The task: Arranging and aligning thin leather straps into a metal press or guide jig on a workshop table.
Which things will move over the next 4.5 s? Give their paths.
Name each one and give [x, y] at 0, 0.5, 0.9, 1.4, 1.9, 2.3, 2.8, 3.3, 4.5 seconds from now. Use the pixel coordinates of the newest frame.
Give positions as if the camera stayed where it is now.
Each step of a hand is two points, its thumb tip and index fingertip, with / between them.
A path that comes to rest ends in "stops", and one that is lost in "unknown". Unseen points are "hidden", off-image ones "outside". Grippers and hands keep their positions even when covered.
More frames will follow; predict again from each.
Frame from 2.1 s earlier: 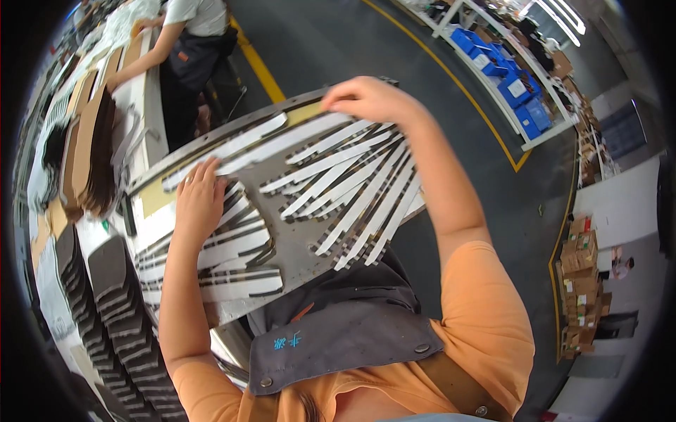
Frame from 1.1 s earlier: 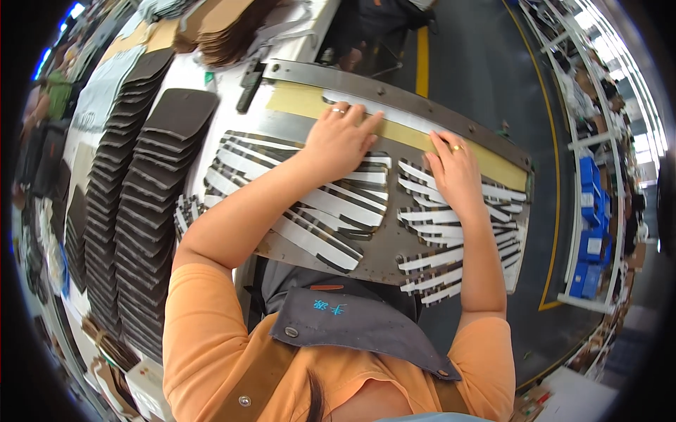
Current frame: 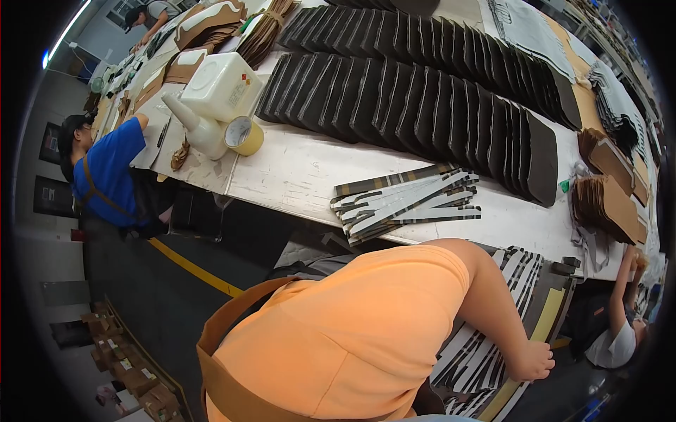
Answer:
white-backed plaid strap: [518, 395] outside hidden hidden hidden hidden hidden hidden hidden
white-backed plaid strap: hidden hidden [506, 347] [526, 343] [522, 368] [518, 376] [519, 371] [458, 417] hidden
left hand: [523, 378]/[534, 371] [577, 365]/[577, 359] [486, 350]/[495, 351] [488, 336]/[503, 338] [514, 349]/[528, 347] [514, 357]/[527, 358] [512, 359]/[524, 355] [529, 364]/[533, 360] [487, 396]/[505, 386]
right hand: outside outside [499, 372]/[504, 369] [522, 401]/[520, 400] [497, 400]/[505, 399] [489, 393]/[501, 394] [490, 396]/[501, 396] outside outside

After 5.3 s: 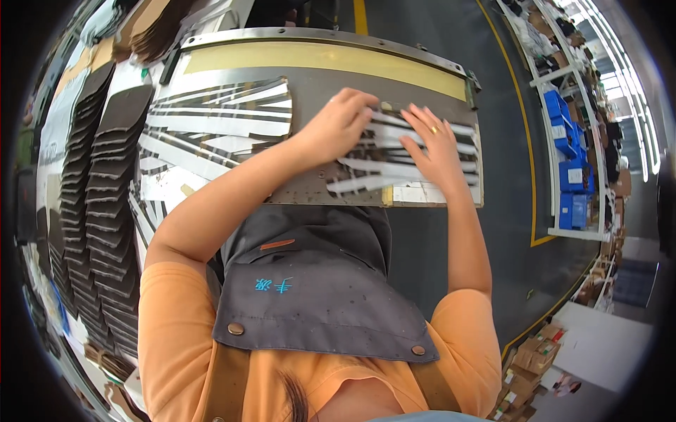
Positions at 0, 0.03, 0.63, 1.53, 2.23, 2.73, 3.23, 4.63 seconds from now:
white-backed plaid strap: hidden hidden [208, 98] [224, 88] [297, 69] [297, 79] [301, 57] [313, 50]
white-backed plaid strap: hidden hidden hidden hidden hidden hidden [318, 84] [304, 94]
left hand: [359, 108]/[366, 95] [360, 117]/[368, 104] [214, 154]/[222, 136] [240, 150]/[231, 122] [250, 115]/[248, 109] [309, 132]/[315, 104] [307, 111]/[306, 90] [287, 73]/[289, 57]
right hand: [400, 136]/[404, 112] [405, 143]/[408, 119] [255, 118]/[257, 100] [256, 102]/[255, 90] [324, 68]/[320, 62] [320, 77]/[318, 74] [335, 59]/[333, 54] [348, 80]/[352, 61]

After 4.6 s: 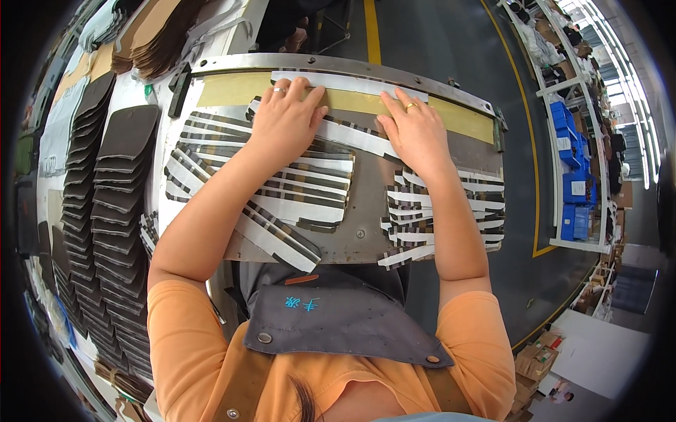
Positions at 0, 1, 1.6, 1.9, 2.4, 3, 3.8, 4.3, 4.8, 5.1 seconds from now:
white-backed plaid strap: [349, 84] [450, 140] hidden hidden hidden hidden hidden hidden hidden hidden
white-backed plaid strap: [336, 132] [315, 91] [335, 100] [336, 98] [336, 98] [331, 99] [322, 85] [411, 43] [342, 86] [346, 83]
white-backed plaid strap: hidden hidden hidden hidden hidden hidden [331, 103] [339, 122] stops
left hand: [319, 108]/[319, 88] [292, 105]/[289, 89] [318, 113]/[317, 99] [326, 126]/[326, 120] [328, 126]/[326, 122] [326, 126]/[318, 125] [326, 127]/[327, 118] [326, 130]/[323, 124] [311, 110]/[313, 87] [314, 107]/[319, 82]
right hand: [382, 118]/[386, 95] [471, 162]/[469, 147] [347, 113]/[347, 105] [347, 110]/[350, 110] [343, 109]/[347, 107] [338, 105]/[341, 105] [337, 93]/[341, 92] [416, 81]/[416, 74] [364, 119]/[367, 94] [370, 116]/[373, 92]

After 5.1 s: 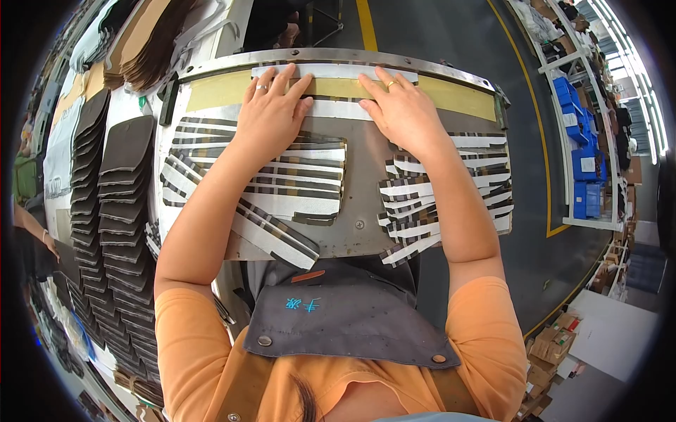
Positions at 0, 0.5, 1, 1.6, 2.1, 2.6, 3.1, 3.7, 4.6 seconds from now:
white-backed plaid strap: [336, 72] [332, 76] [438, 110] hidden hidden hidden hidden hidden hidden
white-backed plaid strap: [332, 109] [332, 109] [309, 78] [343, 72] [336, 75] [399, 98] [445, 127] hidden hidden
bundle of folded plaid straps: [444, 195] [444, 195] [444, 195] [444, 195] [444, 195] [444, 195] [450, 195] [445, 162] [405, 247]
left hand: [306, 99]/[308, 74] [309, 105]/[303, 89] [284, 95]/[279, 82] [306, 102]/[302, 78] [309, 101]/[306, 76] [307, 88]/[303, 73] [382, 134]/[383, 103] [396, 94]/[386, 72] [424, 246]/[414, 233]
right hand: [364, 103]/[366, 78] [367, 102]/[368, 79] [461, 135]/[460, 118] [375, 105]/[377, 80] [377, 101]/[379, 79] [437, 125]/[434, 109] [442, 216]/[461, 161] [487, 147]/[498, 135] [416, 242]/[422, 209]

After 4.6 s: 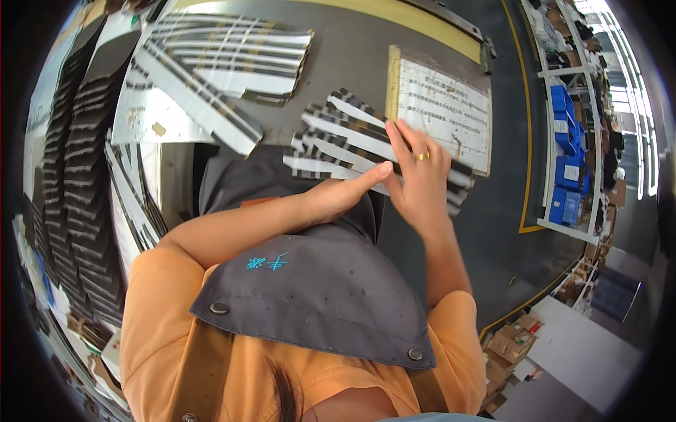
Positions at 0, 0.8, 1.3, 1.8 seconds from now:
bundle of folded plaid straps: [364, 148] [118, 223] [135, 198] [136, 189]
left hand: [388, 164]/[381, 164] [80, 189]/[92, 175] [121, 174]/[102, 169] [137, 203]/[117, 197]
right hand: [380, 165]/[391, 126] [195, 237]/[167, 208] [161, 202]/[151, 178] [145, 190]/[138, 160]

